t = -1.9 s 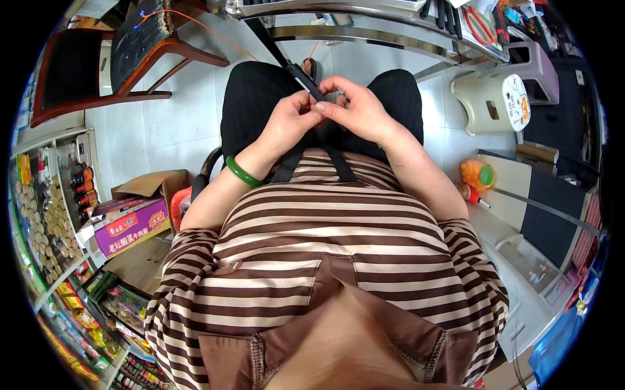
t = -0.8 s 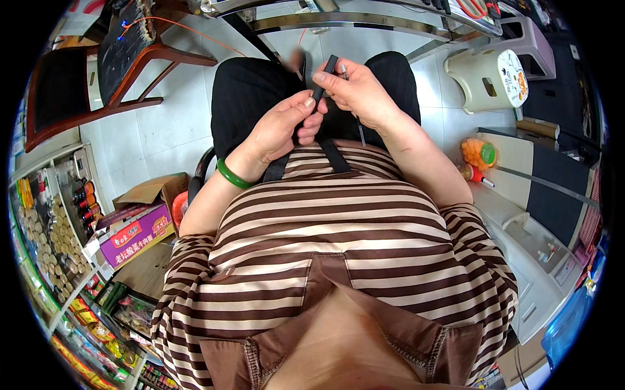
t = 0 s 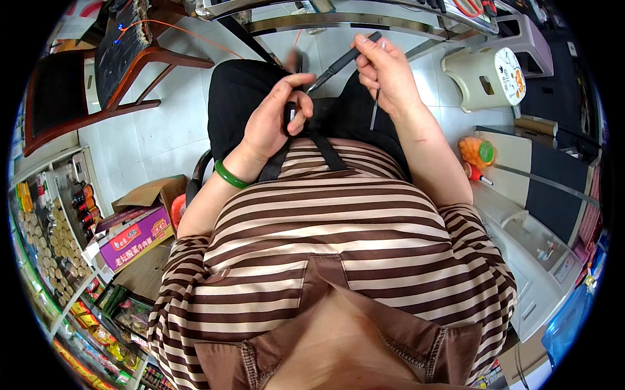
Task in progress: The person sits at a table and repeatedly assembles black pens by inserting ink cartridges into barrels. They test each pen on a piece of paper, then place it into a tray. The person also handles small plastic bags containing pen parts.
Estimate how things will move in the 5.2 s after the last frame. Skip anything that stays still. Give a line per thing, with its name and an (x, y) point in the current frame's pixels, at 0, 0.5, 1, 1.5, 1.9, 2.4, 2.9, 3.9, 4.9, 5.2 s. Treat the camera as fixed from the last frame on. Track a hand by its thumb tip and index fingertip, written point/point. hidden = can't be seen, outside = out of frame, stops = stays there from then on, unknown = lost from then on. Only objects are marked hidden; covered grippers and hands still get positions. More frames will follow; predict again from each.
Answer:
black pen barrel: (353, 54) (305, 85) (305, 79) (301, 90) (297, 79) (298, 75) (296, 78) (298, 86) (324, 67) (341, 47)
black pen cap with label: (290, 117) (277, 113) (263, 108) (264, 112) (264, 109) (264, 108) (262, 108) (259, 109) (248, 100) (241, 98)
black pen tip section: (317, 83) (261, 79) (250, 73) (252, 73) (246, 72) (245, 74) (242, 72) (242, 75) (231, 67) (222, 67)
thin ink refill: (374, 110) (358, 126) (343, 86) (345, 116) (346, 111) (349, 76) (341, 78) (349, 126) (350, 98) (358, 101)
left hand: (281, 80)/(313, 80) (265, 81)/(279, 68) (254, 73)/(267, 65) (267, 79)/(278, 65) (258, 77)/(268, 64) (258, 77)/(267, 64) (253, 74)/(263, 63) (256, 80)/(268, 69) (222, 68)/(236, 59) (214, 68)/(227, 58)
right hand: (361, 38)/(354, 46) (318, 75)/(316, 91) (307, 87)/(313, 79) (311, 86)/(309, 103) (312, 82)/(316, 87) (317, 75)/(320, 78) (312, 80)/(314, 83) (317, 76)/(309, 101) (332, 73)/(336, 64) (359, 43)/(357, 48)

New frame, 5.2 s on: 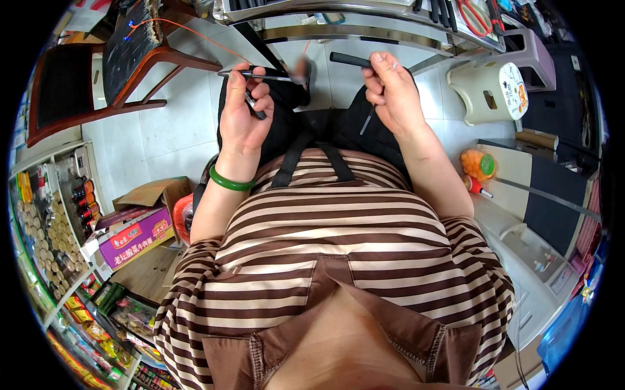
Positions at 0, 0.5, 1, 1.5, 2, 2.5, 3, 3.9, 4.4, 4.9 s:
black pen barrel: (356, 61) (318, 118) (288, 117) (187, 168) (319, 84) (300, 92) (296, 104) hidden hidden (284, 90)
black pen cap with label: (255, 106) (270, 113) (270, 110) (271, 113) (272, 117) (282, 120) (268, 117) hidden hidden (269, 106)
black pen tip section: (237, 73) (253, 75) (244, 85) (258, 85) (277, 86) (273, 82) (269, 78) hidden hidden hidden
thin ink refill: (370, 115) (349, 92) (350, 90) (351, 89) (352, 87) (330, 96) (337, 113) (190, 186) (141, 218) (289, 88)
thin ink refill: (273, 77) (291, 85) (271, 82) hidden hidden hidden hidden hidden hidden hidden
left hand: (230, 74)/(243, 65) (252, 75)/(263, 67) (256, 75)/(264, 77) (244, 78)/(253, 71) (272, 87)/(287, 89) (280, 81)/(295, 78) (270, 78)/(284, 81) (280, 108)/(283, 94) (289, 106)/(297, 99) (262, 74)/(274, 72)
right hand: (375, 59)/(371, 64) (318, 97)/(320, 101) (280, 96)/(286, 101) (173, 155)/(176, 148) (323, 70)/(327, 71) (303, 82)/(308, 85) (332, 88)/(320, 95) (180, 160)/(184, 157) (138, 229)/(144, 214) (288, 89)/(282, 89)

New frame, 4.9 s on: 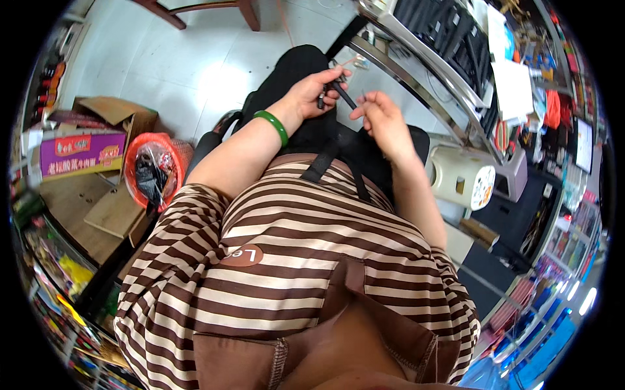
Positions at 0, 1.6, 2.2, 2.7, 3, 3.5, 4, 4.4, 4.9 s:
black pen barrel: (345, 96) (344, 113) (345, 137) (348, 139) (349, 139) (351, 138) (350, 126) (352, 120) (368, 133)
black pen cap with label: (321, 99) (324, 114) hidden hidden hidden hidden (329, 119) (329, 118) (321, 105)
black pen tip section: hidden (353, 90) (359, 113) (362, 112) (362, 109) (363, 106) (354, 99) (354, 97) (335, 72)
thin ink refill: (364, 101) (356, 110) (355, 136) (361, 134) (362, 132) (363, 129) (360, 125) (362, 121) (351, 103)
left hand: (338, 70)/(346, 75) (354, 97)/(358, 102) (359, 120)/(362, 126) (362, 120)/(365, 125) (363, 119)/(366, 123) (365, 115)/(366, 123) (356, 94)/(359, 106) (354, 89)/(357, 101) (339, 73)/(346, 85)
right hand: (365, 102)/(355, 97) (357, 112)/(352, 113) (351, 152)/(346, 150) (356, 150)/(356, 154) (358, 148)/(361, 152) (359, 141)/(363, 146) (357, 140)/(355, 132) (357, 135)/(354, 130) (373, 150)/(370, 142)

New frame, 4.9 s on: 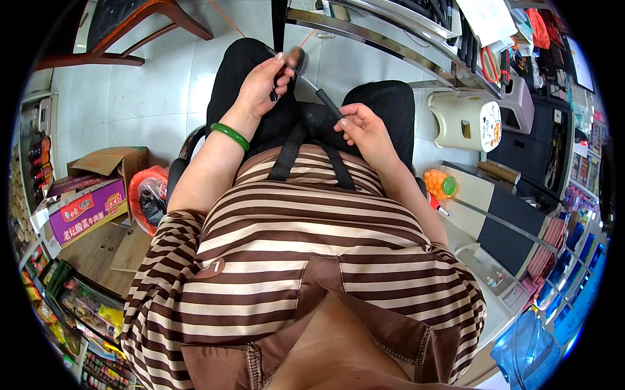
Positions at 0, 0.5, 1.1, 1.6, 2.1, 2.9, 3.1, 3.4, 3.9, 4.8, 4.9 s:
black pen barrel: (332, 106) (332, 107) (324, 95) (324, 94) (327, 95) (328, 97) (326, 91) (325, 90) (326, 90) (330, 95) (338, 88)
black pen cap with label: (273, 94) (273, 94) (285, 105) (287, 106) hidden hidden hidden hidden hidden hidden hidden
black pen tip section: (276, 56) (276, 56) (299, 67) (301, 66) (305, 66) (300, 65) (299, 65) (297, 63) (298, 63) (299, 64) (306, 52)
left hand: (281, 55)/(293, 64) (282, 56)/(294, 65) (307, 71)/(320, 78) (309, 71)/(323, 78) (313, 74)/(328, 81) (310, 66)/(329, 79) (309, 65)/(328, 78) (309, 64)/(329, 76) (310, 64)/(329, 76) (318, 69)/(330, 83) (322, 58)/(338, 71)
right hand: (343, 122)/(338, 115) (342, 121)/(340, 114) (336, 111)/(334, 106) (339, 109)/(331, 107) (340, 103)/(331, 105) (342, 95)/(327, 100) (339, 97)/(327, 103) (340, 93)/(328, 97) (336, 90)/(327, 98) (346, 97)/(335, 108) (357, 89)/(345, 96)

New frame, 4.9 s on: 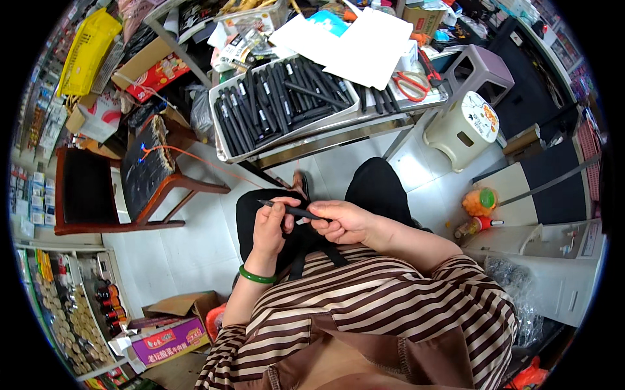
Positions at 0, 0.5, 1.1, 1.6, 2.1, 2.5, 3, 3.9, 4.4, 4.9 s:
black pen barrel: (301, 213) (411, 119) (364, 25) (359, 35) (366, 34) (374, 32) (379, 32) stops
black pen tip section: (268, 203) (379, 120) (341, 37) (340, 46) (348, 46) (357, 46) (361, 44) (364, 44) (365, 37) (367, 39)
left hand: (278, 201)/(296, 201) (352, 146)/(361, 139) (344, 75)/(340, 63) stops
right hand: (314, 205)/(309, 215) (390, 116)/(389, 117) (345, 30)/(347, 35) (341, 43)/(345, 44) (349, 41)/(354, 44) (357, 40)/(362, 42) (361, 40)/(365, 43) (365, 38)/(369, 40) stops

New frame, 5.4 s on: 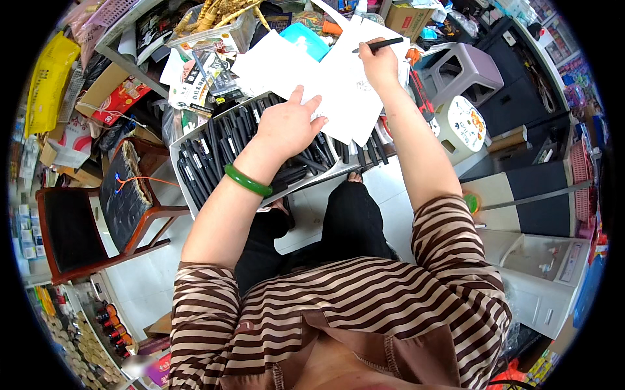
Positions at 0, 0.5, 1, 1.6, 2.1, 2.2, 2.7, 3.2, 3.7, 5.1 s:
black pen barrel: (384, 44) (391, 143) (337, 228) (324, 265) (322, 268) (324, 267) (313, 256) (314, 250) (407, 144) hidden
black pen cap with label: hidden (307, 188) hidden hidden hidden hidden (288, 272) (285, 264) (395, 126) hidden
black pen tip section: (358, 50) (331, 176) hidden hidden hidden hidden hidden hidden hidden hidden
left hand: (322, 119)/(317, 95) (341, 205)/(307, 113) (341, 253)/(319, 191) (345, 283)/(338, 254) (341, 284)/(338, 264) (331, 279)/(335, 260) (271, 241)/(300, 242) (261, 236)/(295, 234) (279, 249)/(288, 244) (213, 103)/(204, 97)
right hand: (359, 46)/(366, 48) (344, 166)/(347, 157) (315, 255)/(315, 242) (320, 245)/(329, 245) (317, 252)/(326, 254) (319, 249)/(327, 254) (321, 237)/(324, 245) (331, 230)/(327, 239) (422, 163)/(419, 150) (332, 230)/(327, 229)

